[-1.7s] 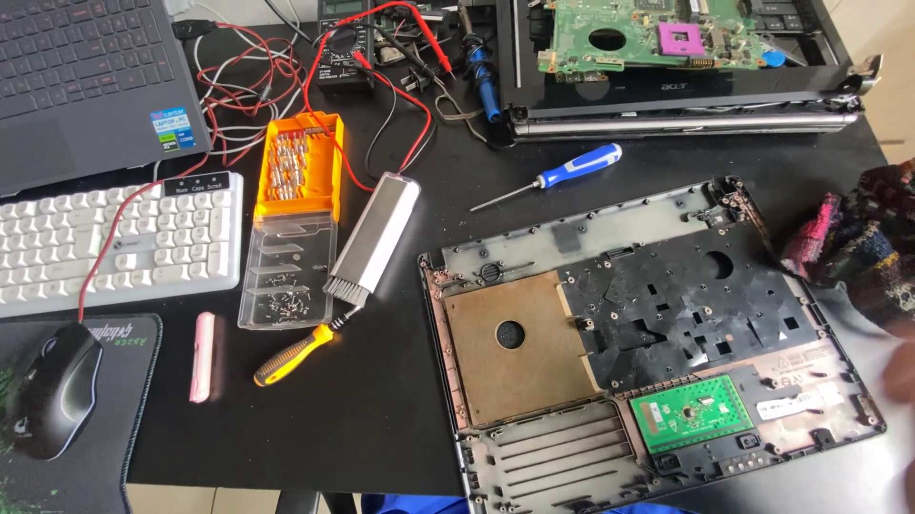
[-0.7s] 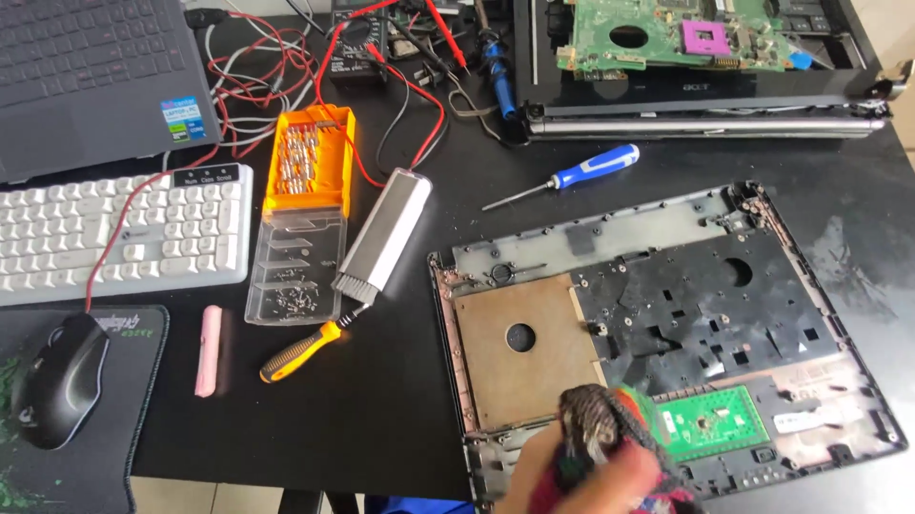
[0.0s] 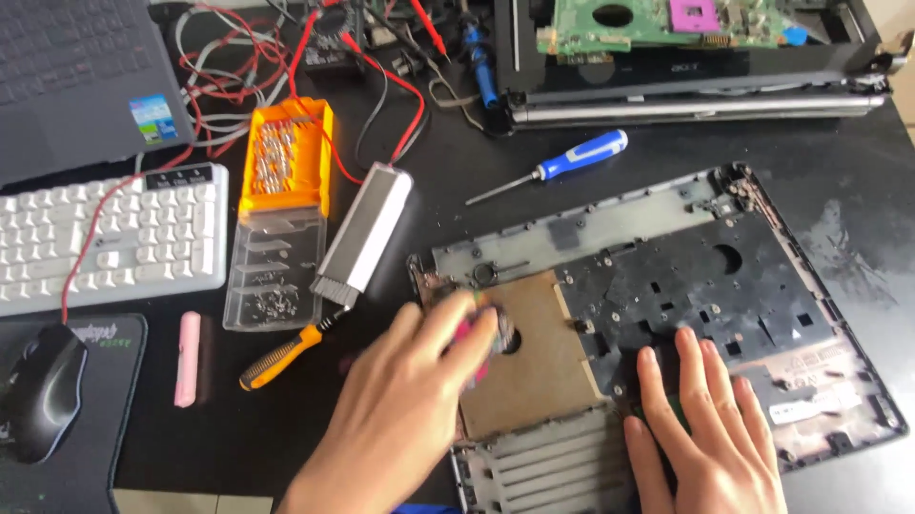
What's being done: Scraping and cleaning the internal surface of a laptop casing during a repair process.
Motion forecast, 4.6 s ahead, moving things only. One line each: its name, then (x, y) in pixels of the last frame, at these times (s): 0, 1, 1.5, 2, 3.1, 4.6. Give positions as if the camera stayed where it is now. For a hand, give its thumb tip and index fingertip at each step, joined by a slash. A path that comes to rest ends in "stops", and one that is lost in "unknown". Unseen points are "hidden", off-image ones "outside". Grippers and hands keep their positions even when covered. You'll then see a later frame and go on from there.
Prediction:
multicolored knitted cloth: (479, 340) (544, 378) (486, 367) (505, 337) (472, 440) (457, 437)
left hand: (440, 372)/(486, 321) (581, 449)/(583, 400) (489, 370)/(504, 326) (555, 401)/(583, 354) (534, 485)/(519, 472) (542, 502)/(520, 494)
right hand: (634, 423)/(644, 355) (621, 430)/(644, 351) (619, 433)/(637, 353) (621, 428)/(637, 351) (628, 433)/(642, 356) (644, 427)/(640, 357)

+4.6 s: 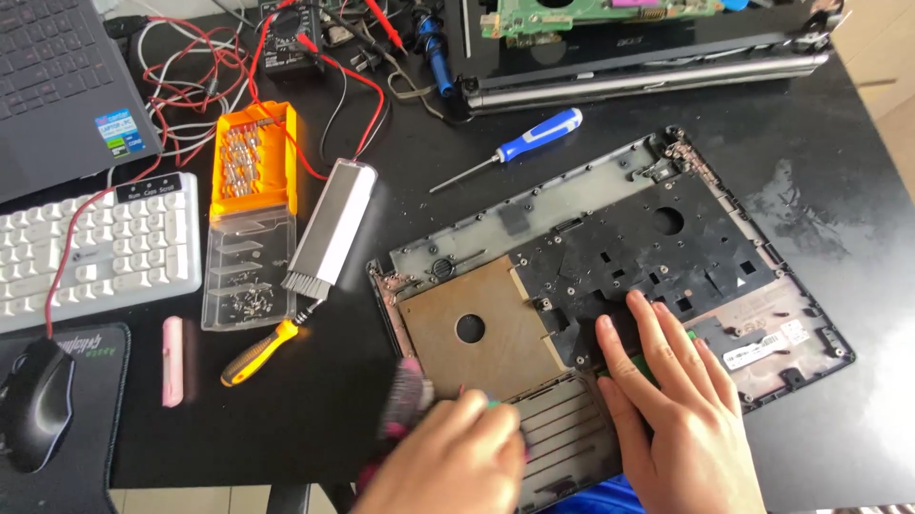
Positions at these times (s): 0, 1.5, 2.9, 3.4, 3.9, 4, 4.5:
multicolored knitted cloth: (429, 411) (427, 310) (418, 287) (440, 296) (418, 309) (380, 289) (369, 279)
left hand: (515, 466)/(496, 462) (480, 361)/(498, 313) (443, 299)/(474, 285) (491, 336)/(510, 337) (489, 340)/(492, 353) (489, 336)/(491, 357) (484, 323)/(506, 346)

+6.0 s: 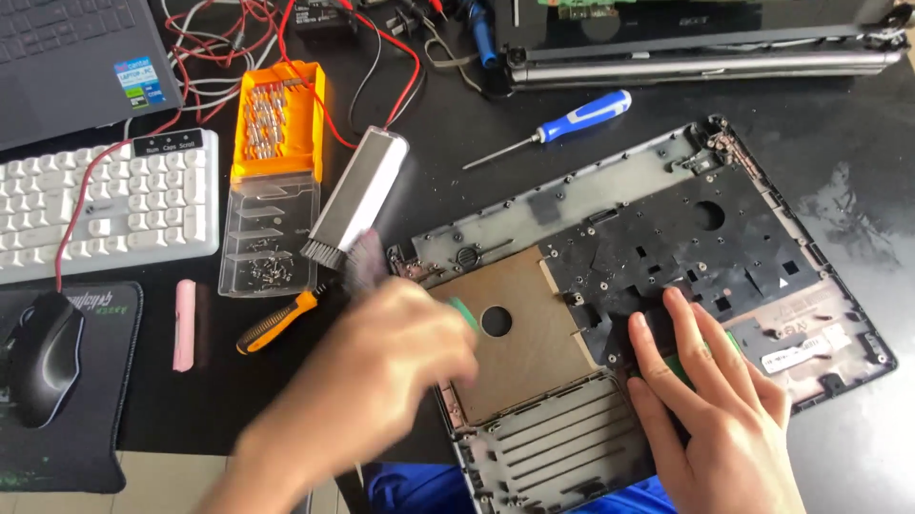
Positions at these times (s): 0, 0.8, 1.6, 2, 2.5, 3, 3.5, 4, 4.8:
multicolored knitted cloth: (400, 293) (484, 348) (512, 283) (443, 252) (432, 251) (467, 253) (465, 252) (324, 323) (387, 266)
left hand: (485, 393)/(480, 411) (510, 405)/(509, 420) (539, 330)/(552, 348) (558, 325)/(556, 347) (529, 332)/(551, 358) (516, 300)/(540, 316) (517, 321)/(539, 343) (353, 298)/(374, 283) (472, 280)/(491, 273)

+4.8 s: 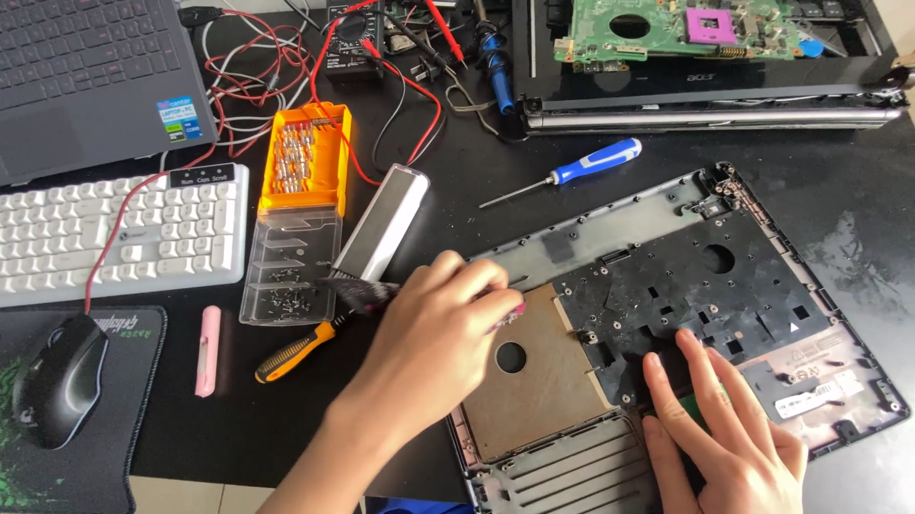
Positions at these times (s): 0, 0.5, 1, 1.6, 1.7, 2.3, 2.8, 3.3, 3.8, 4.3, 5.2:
multicolored knitted cloth: (407, 300) (405, 365) (507, 435) (584, 473) (605, 476) (527, 341) (487, 383) (469, 330) (497, 328) (502, 392) (511, 302)
left hand: (489, 315)/(507, 310) (446, 371)/(469, 370) (471, 377)/(494, 352) (581, 467)/(593, 454) (567, 488)/(590, 472) (526, 493)/(432, 369) (543, 488)/(428, 369) (540, 480)/(431, 366) (525, 475)/(430, 365) stops
right hand: (656, 421)/(639, 360) (656, 419)/(641, 361) (669, 437)/(688, 367) (622, 485)/(613, 394) (615, 470)/(608, 380) (543, 343)/(517, 309) (499, 409)/(450, 365) (487, 376)/(437, 329) (529, 355)/(469, 330) (575, 404)/(479, 404) (545, 330)/(491, 308)

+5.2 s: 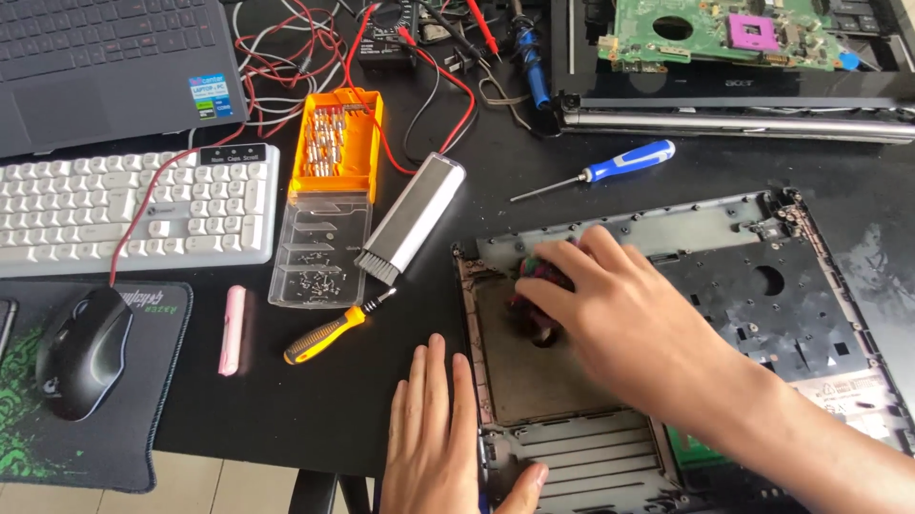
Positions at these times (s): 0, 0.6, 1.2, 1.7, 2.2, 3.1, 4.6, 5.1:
multicolored knitted cloth: (543, 297) (520, 344) (585, 362) (578, 318) (568, 362) (519, 377) (601, 433) (768, 329)
right hand: (576, 326)/(524, 301) (537, 370)/(505, 337) (606, 397)/(579, 380) (596, 359)/(564, 290) (578, 394)/(545, 358) (546, 401)/(535, 376) (582, 413)/(534, 395) unknown

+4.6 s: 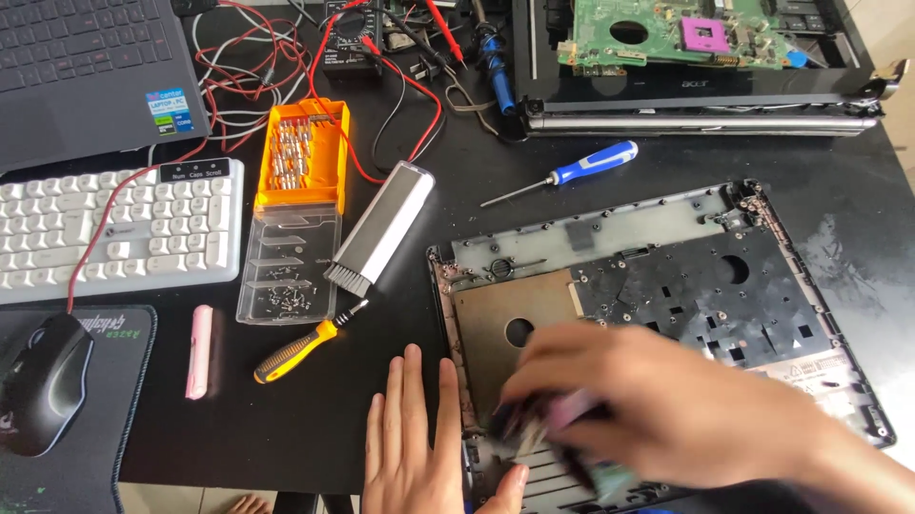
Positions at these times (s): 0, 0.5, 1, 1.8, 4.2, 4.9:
multicolored knitted cloth: (565, 435) (702, 339) (871, 219) stops
laptop palmrest casing with brown plate: (652, 357) (653, 354) (652, 359) (662, 377) (673, 381) (685, 379)
small clear spray bottle: hidden hidden hidden hidden (361, 387) (585, 440)
left hand: (527, 461)/(444, 364) (526, 462)/(444, 359) (515, 471)/(445, 364) (511, 473)/(451, 360) (352, 370)/(339, 390) (590, 457)/(625, 401)

